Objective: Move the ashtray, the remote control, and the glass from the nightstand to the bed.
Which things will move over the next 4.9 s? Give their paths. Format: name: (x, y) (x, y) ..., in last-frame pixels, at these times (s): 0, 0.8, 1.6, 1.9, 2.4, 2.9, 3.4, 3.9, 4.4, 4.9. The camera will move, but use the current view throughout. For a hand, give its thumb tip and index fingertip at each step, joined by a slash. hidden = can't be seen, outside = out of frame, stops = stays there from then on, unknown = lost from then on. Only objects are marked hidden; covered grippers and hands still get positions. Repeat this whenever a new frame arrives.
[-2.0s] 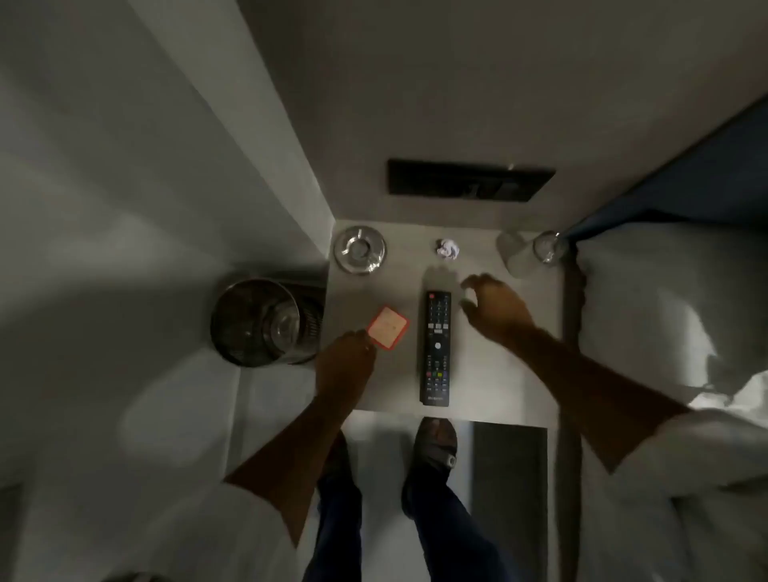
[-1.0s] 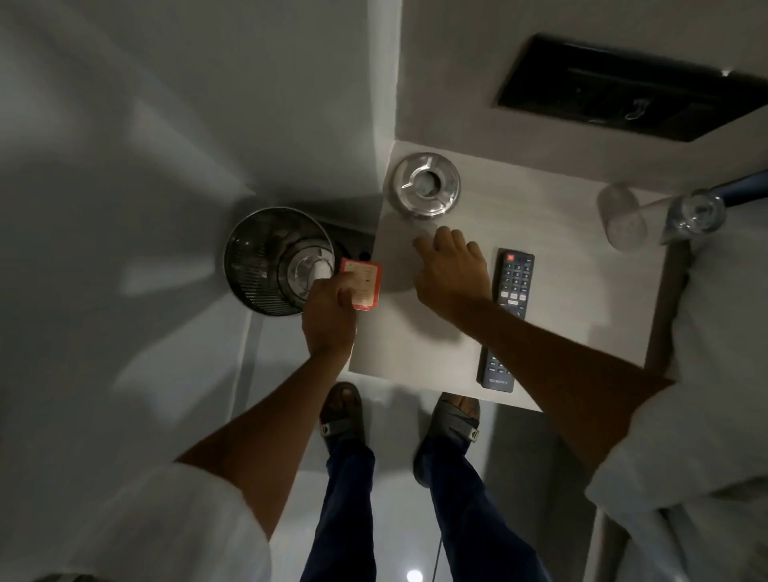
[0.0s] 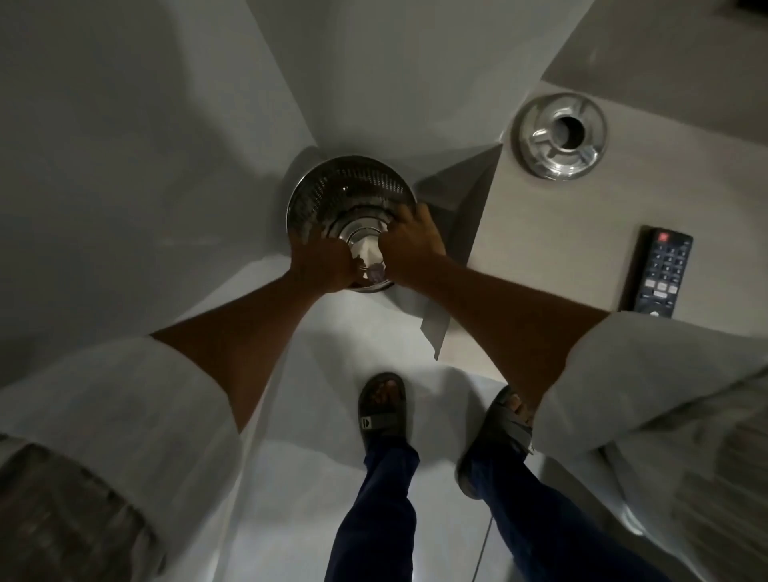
round metal ashtray: (563, 136) (563, 136) (563, 136) (561, 139) (619, 269) outside outside outside stops
black remote control: (656, 300) (656, 300) (654, 313) (643, 306) (731, 395) outside outside outside outside outside
left hand: (354, 260)/(337, 258) (504, 250)/(529, 218) (587, 203)/(604, 107) (570, 183)/(573, 130) (626, 323)/(648, 225) outside outside outside outside outside
right hand: (380, 267)/(388, 244) (629, 327)/(630, 285) (626, 361)/(664, 324) (625, 356)/(658, 321) (700, 455)/(767, 409) outside outside outside outside outside

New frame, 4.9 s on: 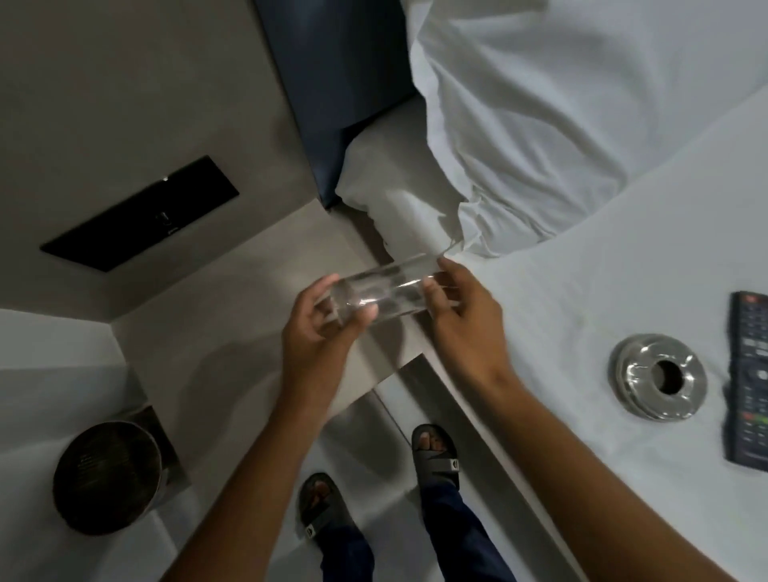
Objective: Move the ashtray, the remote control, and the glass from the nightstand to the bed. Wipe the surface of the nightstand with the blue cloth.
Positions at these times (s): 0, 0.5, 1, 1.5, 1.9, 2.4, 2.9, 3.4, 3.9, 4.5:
clear drinking glass: (386, 292) (624, 291) (592, 290) (592, 290) (592, 290) (592, 290) (592, 290) (592, 290) hidden hidden
folded blue cloth: hidden hidden hidden hidden hidden outside outside (330, 403) (327, 360) (270, 322)
left hand: (373, 310)/(341, 274) (625, 328)/(583, 281) (533, 379)/(518, 320) outside outside outside outside (318, 430)/(314, 398) (250, 399)/(226, 374) (245, 400)/(224, 375)
right hand: (429, 277)/(437, 251) (680, 287)/(686, 255) (647, 319)/(668, 272) outside outside outside outside (348, 396)/(347, 370) (309, 370)/(306, 334) (251, 331)/(259, 294)

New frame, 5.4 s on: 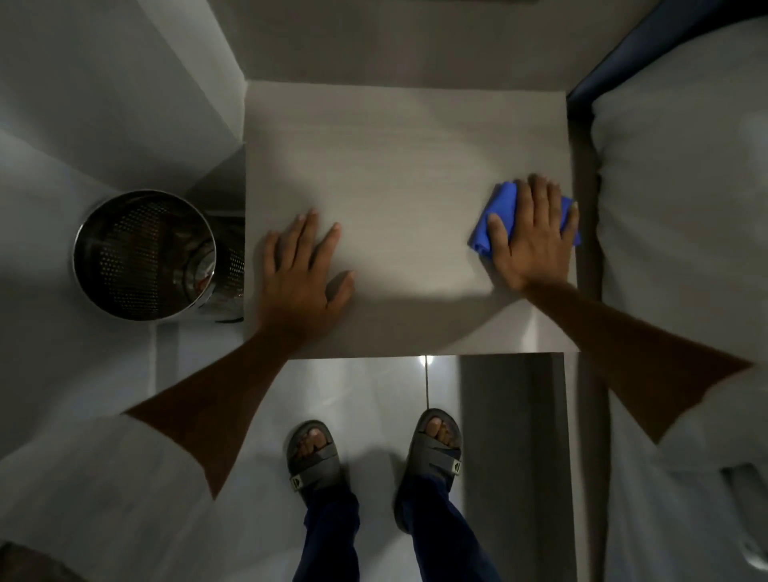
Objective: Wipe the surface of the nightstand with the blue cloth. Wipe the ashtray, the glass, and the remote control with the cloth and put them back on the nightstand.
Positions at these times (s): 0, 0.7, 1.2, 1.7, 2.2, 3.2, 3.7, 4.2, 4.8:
folded blue cloth: (523, 220) (536, 163) (297, 119) (348, 175) (416, 309) (421, 445) outside outside outside
left hand: (346, 274)/(331, 227) (349, 273)/(331, 226) (347, 275)/(329, 226) (317, 279)/(296, 240) (312, 368)/(297, 317) (407, 398)/(397, 377) outside outside outside
right hand: (495, 215)/(527, 183) (509, 158)/(550, 134) (271, 152)/(279, 108) (321, 207)/(330, 161) (384, 341)/(399, 290) (431, 435)/(447, 403) outside outside outside

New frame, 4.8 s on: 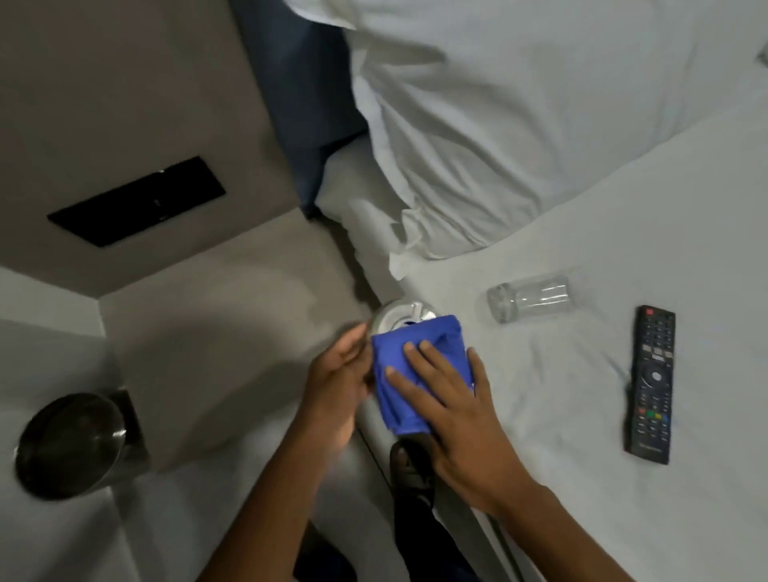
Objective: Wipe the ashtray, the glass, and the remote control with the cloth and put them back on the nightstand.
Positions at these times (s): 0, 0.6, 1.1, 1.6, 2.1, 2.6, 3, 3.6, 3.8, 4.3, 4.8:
round metal ashtray: (404, 329) (215, 401) (178, 363) (153, 336) (146, 321) (135, 312) stops
clear drinking glass: (532, 298) (532, 298) (532, 298) (532, 298) (532, 298) (532, 298) (532, 298) (547, 291) (494, 312) (241, 376) (119, 381)
folded blue cloth: (422, 371) (190, 439) (157, 409) (211, 372) (209, 360) (274, 381) (422, 375) (623, 366) (566, 333) (316, 415) (193, 383)
left hand: (378, 350)/(382, 326) (170, 449)/(170, 419) (133, 434)/(137, 410) (123, 351)/(128, 339) (179, 351)/(158, 333) (233, 372)/(239, 359) (397, 392)/(399, 353) (541, 319)/(540, 267) (525, 327)/(485, 293) (250, 386)/(203, 362) (94, 379)/(59, 344)
right hand: (415, 426)/(391, 367) (218, 482)/(158, 451) (177, 459)/(122, 420) (232, 393)/(195, 360) (228, 384)/(196, 342) (284, 363)/(286, 359) (429, 373)/(429, 359) (622, 356)/(641, 356) (570, 325)/(577, 306) (316, 396)/(303, 370) (202, 365)/(183, 342)

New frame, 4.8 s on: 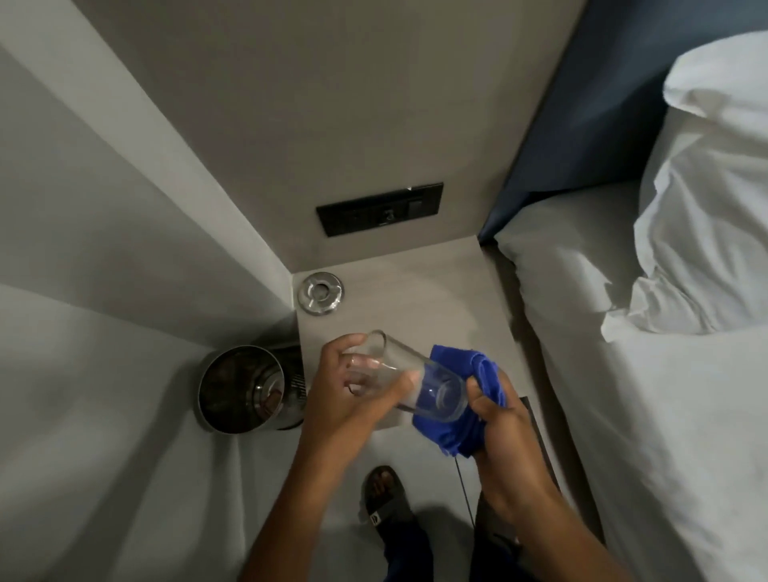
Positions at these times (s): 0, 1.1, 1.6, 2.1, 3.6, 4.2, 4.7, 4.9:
black remote control: hidden hidden hidden hidden outside (637, 453) (411, 384) (363, 368)
clear drinking glass: (406, 377) (473, 318) (461, 257) (454, 256) stops
folded blue cloth: (458, 397) (508, 329) (549, 337) (553, 344) outside (673, 388) (460, 437) (422, 483)
left hand: (419, 377)/(371, 333) (488, 341)/(461, 316) (474, 279)/(448, 260) (481, 278)/(449, 260) outside (639, 450)/(635, 427) (407, 399)/(414, 382) (373, 378)/(379, 369)
right hand: (467, 383)/(455, 358) (511, 321)/(504, 309) (554, 334)/(548, 320) (558, 337)/(567, 321) outside (676, 427)/(668, 374) (474, 481)/(454, 429) (428, 494)/(410, 456)

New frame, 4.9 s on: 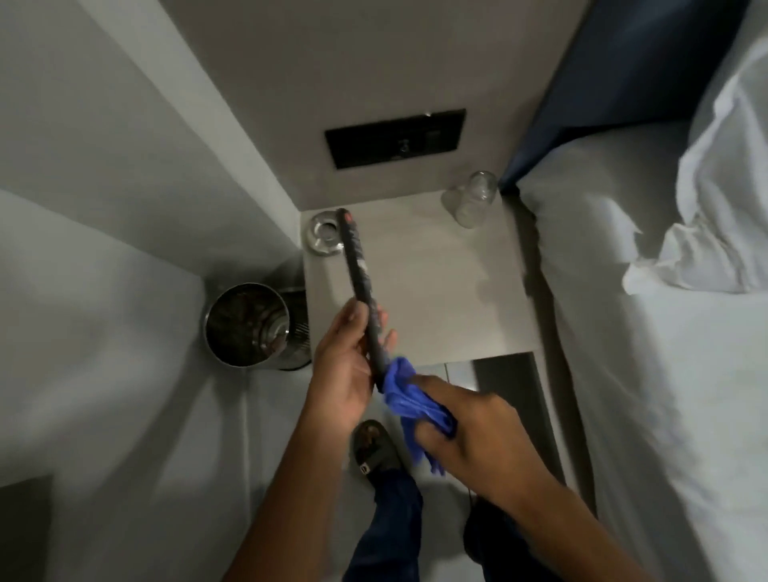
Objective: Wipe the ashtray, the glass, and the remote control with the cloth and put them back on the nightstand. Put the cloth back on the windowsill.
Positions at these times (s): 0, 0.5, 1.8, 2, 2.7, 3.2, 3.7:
black remote control: (364, 298) (383, 332) (411, 301) (413, 298) (394, 320) stops
folded blue cloth: (415, 409) (381, 253) (519, 350) (521, 347) outside outside outside
left hand: (373, 306)/(380, 301) (365, 322)/(384, 304) (427, 298)/(398, 297) (436, 298)/(408, 290) outside outside outside
right hand: (420, 419)/(405, 383) (385, 287)/(376, 241) (523, 347)/(519, 332) (523, 344)/(529, 322) outside outside outside

